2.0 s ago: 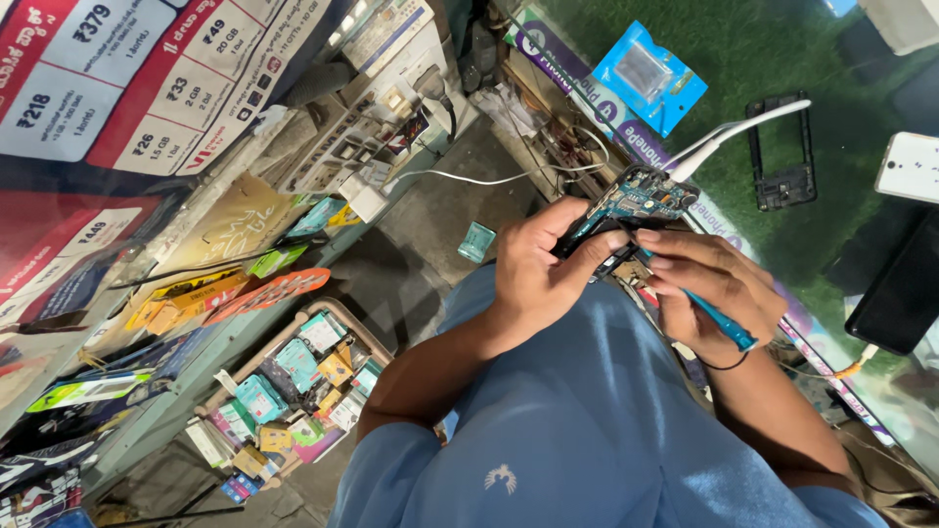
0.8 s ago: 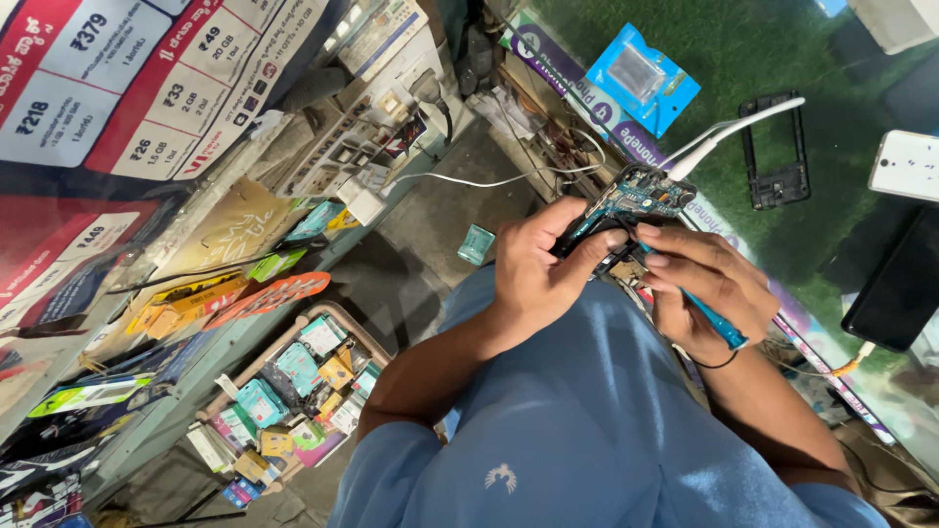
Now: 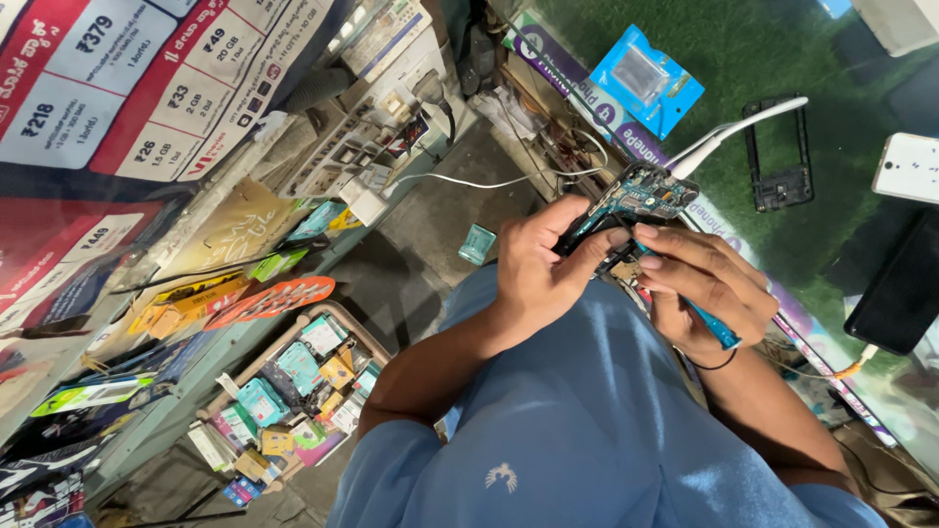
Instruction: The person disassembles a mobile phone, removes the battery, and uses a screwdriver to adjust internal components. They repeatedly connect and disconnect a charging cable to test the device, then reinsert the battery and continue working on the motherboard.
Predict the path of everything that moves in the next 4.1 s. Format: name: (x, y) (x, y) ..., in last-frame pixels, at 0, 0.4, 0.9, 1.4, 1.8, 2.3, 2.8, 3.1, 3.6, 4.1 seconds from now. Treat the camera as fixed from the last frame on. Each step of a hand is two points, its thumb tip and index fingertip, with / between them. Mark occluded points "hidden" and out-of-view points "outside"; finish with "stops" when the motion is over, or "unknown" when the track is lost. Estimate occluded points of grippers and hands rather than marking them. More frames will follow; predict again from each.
right hand: (644, 256)/(655, 257) (645, 256)/(656, 255) (649, 255)/(660, 258) (646, 258)/(658, 257) (667, 262)/(673, 264) (660, 255)/(670, 258) stops

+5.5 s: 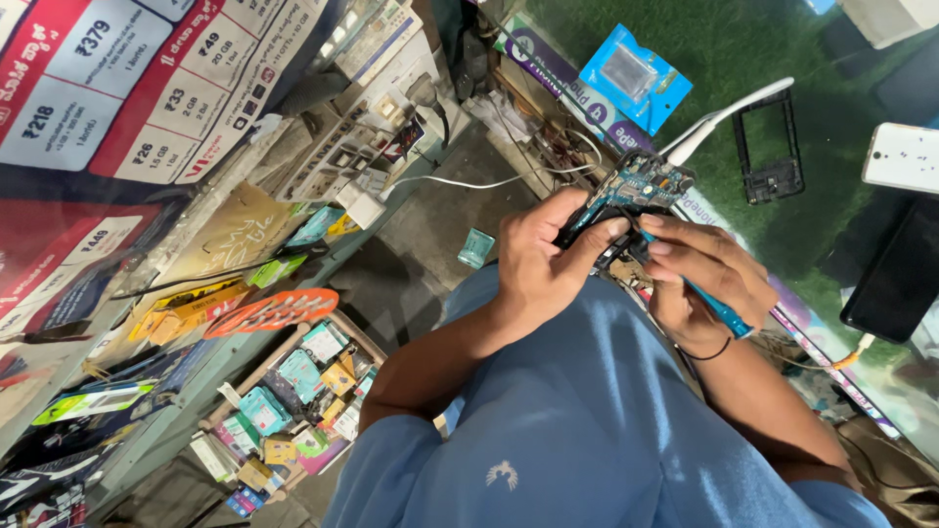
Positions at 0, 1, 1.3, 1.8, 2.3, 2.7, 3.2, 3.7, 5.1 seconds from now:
opened black smartphone: (622, 204) (623, 202) (622, 201) (623, 199) (621, 194) (623, 197) (618, 194) (613, 178) (642, 180)
blue screwdriver: (700, 293) (710, 290) (695, 290) (709, 279) (693, 287) (707, 294) (758, 299) (693, 311) (725, 316)
white charging cable: (732, 107) (734, 104) (730, 102) (732, 102) (727, 98) (732, 104) (733, 122) (710, 151) (749, 141)
left hand: (616, 221)/(613, 215) (618, 219)/(615, 212) (617, 215)/(610, 213) (618, 215)/(613, 212) (616, 211)/(611, 209) (615, 214)/(612, 206) (610, 206)/(598, 199) (582, 207)/(588, 174) (613, 205)/(619, 172)
right hand: (655, 249)/(668, 247) (662, 251)/(672, 245) (651, 252)/(663, 245) (665, 241)/(673, 239) (647, 246)/(660, 240) (662, 270)/(674, 252) (716, 287)/(725, 261) (626, 274)/(653, 251) (651, 254)/(680, 256)

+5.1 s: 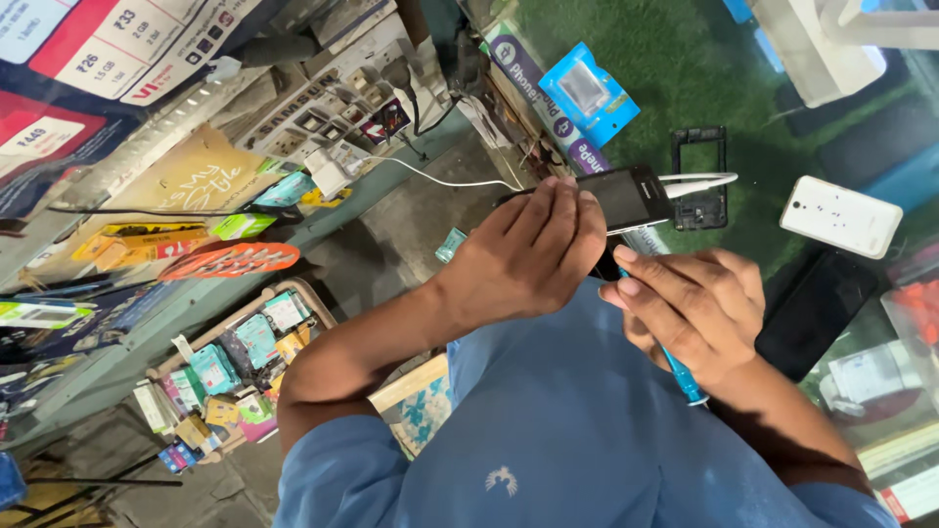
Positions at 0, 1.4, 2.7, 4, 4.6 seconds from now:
blue screwdriver: (662, 345) (680, 351) stops
white charging cable: (704, 182) (725, 190) stops
right hand: (605, 277)/(628, 281) (630, 279)/(647, 287) stops

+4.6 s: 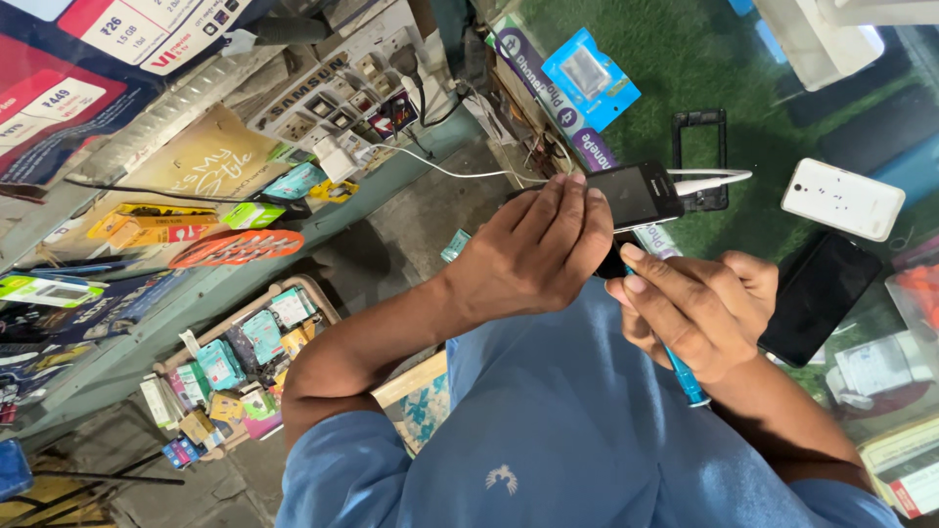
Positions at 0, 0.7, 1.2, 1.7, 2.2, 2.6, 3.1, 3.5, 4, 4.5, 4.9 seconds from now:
opened black smartphone: (613, 201) (571, 160) (592, 164) (593, 159) (591, 161) (589, 165) (579, 168) (580, 165) (582, 168) (583, 167) (590, 185)
blue screwdriver: (666, 345) (721, 218) (633, 207) (644, 180) (653, 205) (701, 224) (743, 269) (767, 299) (754, 282) (734, 221) (735, 114)
black phone battery: hidden (561, 178) (588, 188) (594, 186) (605, 193) (648, 211) (671, 276) (686, 309) (678, 282) (678, 214) (704, 75)
white charging cable: (716, 180) (703, 41) (670, 1) outside outside outside outside (624, 5) (626, 10) (631, 11) (658, 21)
left hand: (586, 220)/(591, 190) (568, 170)/(564, 167) (593, 175)/(590, 160) (599, 177)/(592, 162) (558, 167)/(585, 146) (554, 168)/(582, 151) (550, 168)/(577, 152) (540, 166)/(578, 147) (526, 167)/(578, 156) (533, 169)/(571, 158) (591, 193)/(592, 171)
right hand: (617, 271)/(635, 277) (687, 201)/(673, 215) (580, 219)/(623, 183) (593, 208)/(636, 177) (606, 203)/(634, 198) (632, 215)/(655, 209) (644, 260)/(669, 261) (666, 282)/(686, 284) (658, 266)/(688, 264) (654, 212)/(674, 209) (683, 112)/(674, 102)

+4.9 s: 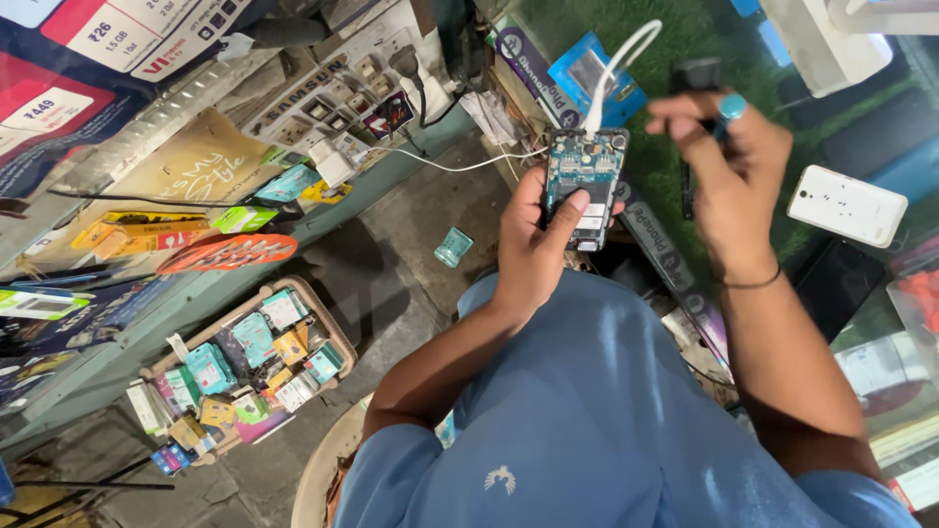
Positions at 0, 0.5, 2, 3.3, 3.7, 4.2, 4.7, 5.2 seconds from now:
opened black smartphone: (584, 188) (580, 197) (513, 220) (557, 174) (525, 178) (563, 205) (541, 189) (554, 198)
blue screwdriver: (726, 117) (671, 78) (644, 80) (578, 93) (682, 69) (638, 119) (640, 131) (602, 162)
black phone battery: (695, 79) (618, 62) (653, 52) hidden (612, 78) (603, 152) (579, 131) hidden
white charging cable: (650, 28) (627, 60) (407, 167) stops
blue plastic packet: (596, 79) (596, 79) (598, 81) (590, 135) (563, 147) (579, 148) (552, 134) (561, 129)
left hand: (584, 196)/(585, 173) (581, 201)/(582, 192) (531, 246)/(539, 202) (614, 181)/(547, 112) (595, 177)/(526, 116) (605, 176)/(552, 139) (594, 154)/(524, 123) (584, 155)/(532, 124)
right hand: (675, 115)/(666, 105) (612, 92)/(618, 93) (602, 114)/(640, 60) (570, 148)/(583, 120) (655, 102)/(643, 57) (605, 155)/(611, 90) (589, 152)/(632, 114) (589, 159)/(609, 150)

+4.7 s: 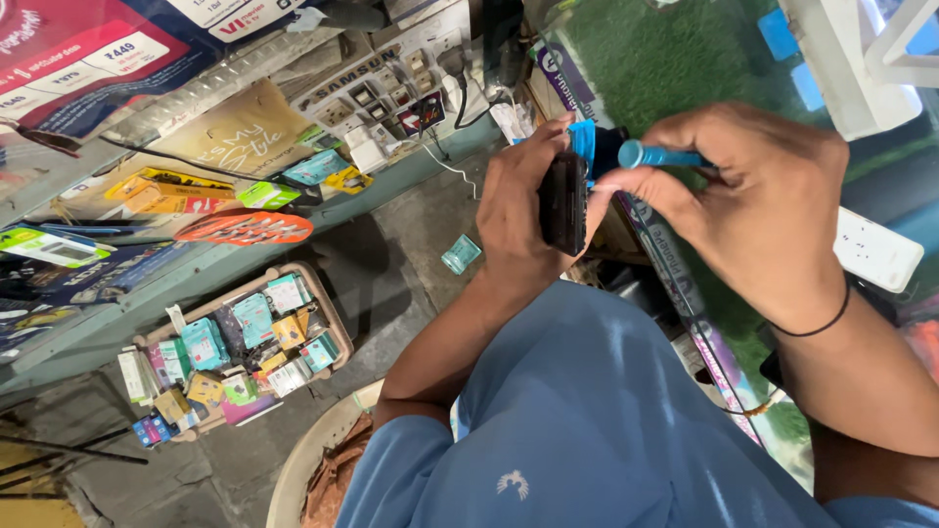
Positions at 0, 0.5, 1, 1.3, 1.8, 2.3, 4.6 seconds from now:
opened black smartphone: (563, 202) (575, 212) (575, 200) (535, 168) (506, 156) (494, 161) (328, 180)
blue screwdriver: (665, 157) (626, 182) (638, 185) (646, 155) (653, 122) (589, 140) hidden
blue plastic packet: (584, 150) (593, 146) (589, 147) (589, 168) (589, 148) (556, 174) (714, 62)
left hand: (616, 176)/(556, 139) (607, 175)/(564, 140) (604, 171)/(560, 132) (594, 197)/(543, 128) (560, 164)/(532, 120) (538, 171)/(510, 133) (362, 163)/(325, 139)
right hand: (615, 172)/(659, 140) (613, 178)/(634, 171) (623, 203)/(626, 160) (625, 181)/(631, 151) (597, 153)/(615, 138) (551, 167)/(573, 153) (698, 92)/(704, 83)

